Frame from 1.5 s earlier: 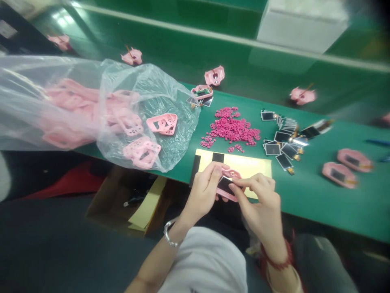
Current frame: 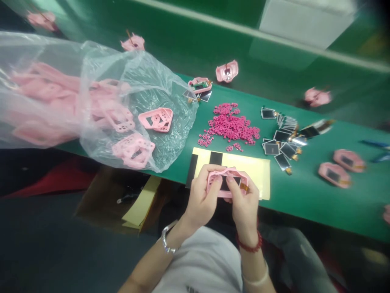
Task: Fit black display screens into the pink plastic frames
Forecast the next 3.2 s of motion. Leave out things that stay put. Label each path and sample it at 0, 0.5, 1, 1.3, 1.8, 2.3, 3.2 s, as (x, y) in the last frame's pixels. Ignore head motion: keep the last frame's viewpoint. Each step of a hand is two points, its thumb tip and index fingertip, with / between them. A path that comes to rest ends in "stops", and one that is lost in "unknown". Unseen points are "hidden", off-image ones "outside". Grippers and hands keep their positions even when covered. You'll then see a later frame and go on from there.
pink plastic frame: (228, 183) (205, 167) (217, 189) (221, 194) (224, 180) (207, 162) (217, 173)
black display screen: (229, 183) (206, 168) (219, 191) (221, 193) (226, 181) (209, 163) (217, 174)
yellow sheet with black strips: (232, 168) (232, 168) (232, 168) (232, 168) (232, 168) (230, 173) (233, 187)
left hand: (222, 175)/(225, 172) (202, 160)/(202, 158) (215, 161)/(225, 170) (221, 165)/(229, 175) (217, 180)/(225, 166) (202, 157)/(205, 153) (213, 165)/(217, 163)
right hand: (227, 176)/(225, 174) (239, 146)/(242, 145) (219, 181)/(211, 184) (223, 188)/(213, 183) (226, 197)/(212, 179) (229, 176)/(229, 166) (226, 173)/(224, 180)

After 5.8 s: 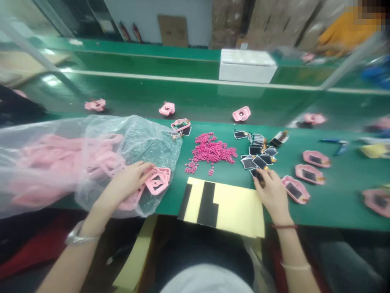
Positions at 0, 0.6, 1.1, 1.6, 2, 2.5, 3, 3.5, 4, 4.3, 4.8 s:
pink plastic frame: (157, 181) (154, 176) (185, 202) (201, 211) (205, 211) (209, 214) (208, 207) (207, 209) (209, 210) (187, 197) (187, 194)
black display screen: (258, 175) (257, 168) (236, 180) (215, 203) (206, 210) (210, 214) (212, 208) (210, 209) (213, 210) (188, 198) (187, 194)
left hand: (155, 170)/(155, 170) (152, 174)/(155, 169) (203, 190)/(199, 191) (193, 195)/(195, 196) (199, 196)/(207, 193) (202, 196)/(211, 197) (209, 193)/(206, 195) (205, 197)/(202, 199) (205, 204)/(204, 203) (182, 194)/(181, 193) (181, 189)/(182, 188)
right hand: (256, 176)/(256, 170) (264, 172)/(261, 167) (241, 182)/(240, 179) (222, 206)/(216, 198) (218, 215)/(209, 206) (218, 217)/(207, 205) (219, 209)/(217, 191) (213, 199)/(205, 198) (206, 202)/(206, 202) (212, 175)/(216, 178) (217, 162)/(217, 161)

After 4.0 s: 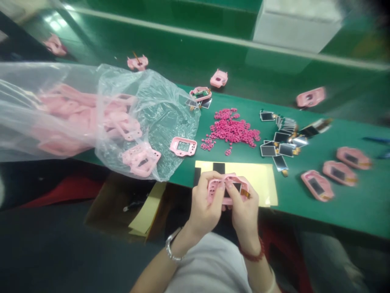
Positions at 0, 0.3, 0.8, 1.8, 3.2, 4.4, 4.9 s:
pink plastic frame: (229, 190) (203, 174) (200, 167) (213, 163) (220, 173) (291, 184) (313, 186)
pink plastic frame: (183, 146) (183, 146) (183, 146) (183, 146) (183, 146) (183, 146) (189, 153)
black display screen: (232, 190) (205, 174) (202, 168) (216, 164) (221, 174) (291, 184) (310, 186)
left hand: (224, 183)/(222, 181) (198, 169)/(197, 167) (197, 163)/(197, 162) (211, 162)/(216, 161) (217, 168)/(222, 163) (179, 151)/(181, 147) (181, 149)/(170, 142)
right hand: (224, 181)/(223, 181) (232, 155)/(233, 159) (237, 142)/(236, 142) (222, 174)/(216, 174) (228, 174)/(229, 180) (295, 183)/(300, 183) (275, 161)/(275, 147)

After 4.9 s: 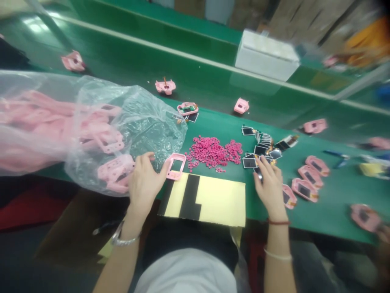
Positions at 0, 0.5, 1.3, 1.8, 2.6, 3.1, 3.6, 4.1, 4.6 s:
pink plastic frame: (175, 166) (158, 170) (205, 203) (207, 203) (208, 200) (201, 194) (200, 190) (209, 213) (199, 188)
black display screen: (250, 162) (253, 160) (205, 199) (206, 204) (211, 200) (205, 195) (200, 191) (208, 214) (199, 189)
left hand: (167, 162)/(155, 155) (172, 170)/(169, 165) (198, 184)/(204, 188) (202, 186)/(208, 188) (207, 189)/(205, 191) (199, 186)/(197, 184) (189, 178)/(196, 180) (207, 185)/(213, 197) (192, 176)/(196, 175)
right hand: (256, 173)/(255, 160) (255, 168)/(256, 166) (216, 202)/(205, 196) (214, 203)/(205, 200) (217, 192)/(209, 189) (221, 178)/(216, 175) (225, 176)/(220, 168) (201, 200)/(199, 204) (221, 204)/(212, 188)

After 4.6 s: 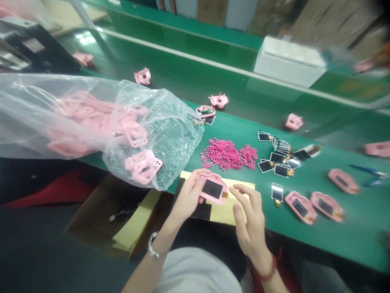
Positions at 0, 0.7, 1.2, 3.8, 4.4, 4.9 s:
pink plastic frame: (212, 188) (214, 186) (218, 189) (300, 203) stops
black display screen: (212, 189) (214, 187) (218, 190) (301, 204) stops
black display screen: hidden hidden hidden (266, 167) (264, 164) (238, 182)
left hand: (207, 176)/(210, 175) (207, 175)/(212, 174) (212, 179)/(216, 177) (177, 154)/(177, 150) (185, 163)/(194, 160) (192, 164)/(193, 160)
right hand: (234, 206)/(226, 189) (225, 190)/(224, 193) (223, 189)/(223, 195) (310, 201)/(310, 193) (266, 168)/(260, 165) (245, 183)/(239, 182)

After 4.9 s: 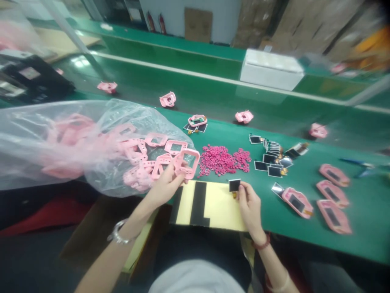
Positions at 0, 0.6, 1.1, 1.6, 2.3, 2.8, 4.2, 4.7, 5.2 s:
pink plastic frame: (186, 163) (196, 202) (215, 202) (217, 205) (220, 200) (221, 210) (212, 194) (216, 183) (222, 192)
black display screen: (235, 186) (247, 178) (219, 199) (216, 205) (223, 200) (223, 210) (213, 194) (217, 183) (225, 194)
left hand: (187, 172)/(188, 168) (206, 193)/(208, 198) (209, 190)/(215, 189) (213, 188)/(221, 192) (218, 187)/(217, 189) (217, 200)/(217, 202) (205, 184)/(208, 184) (209, 176)/(212, 172) (218, 190)/(221, 182)
right hand: (241, 186)/(236, 185) (248, 178)/(245, 178) (235, 205)/(220, 191) (227, 207)/(215, 196) (231, 198)/(233, 186) (228, 202)/(219, 200) (245, 171)/(242, 167) (230, 195)/(228, 188) (218, 198)/(215, 188)

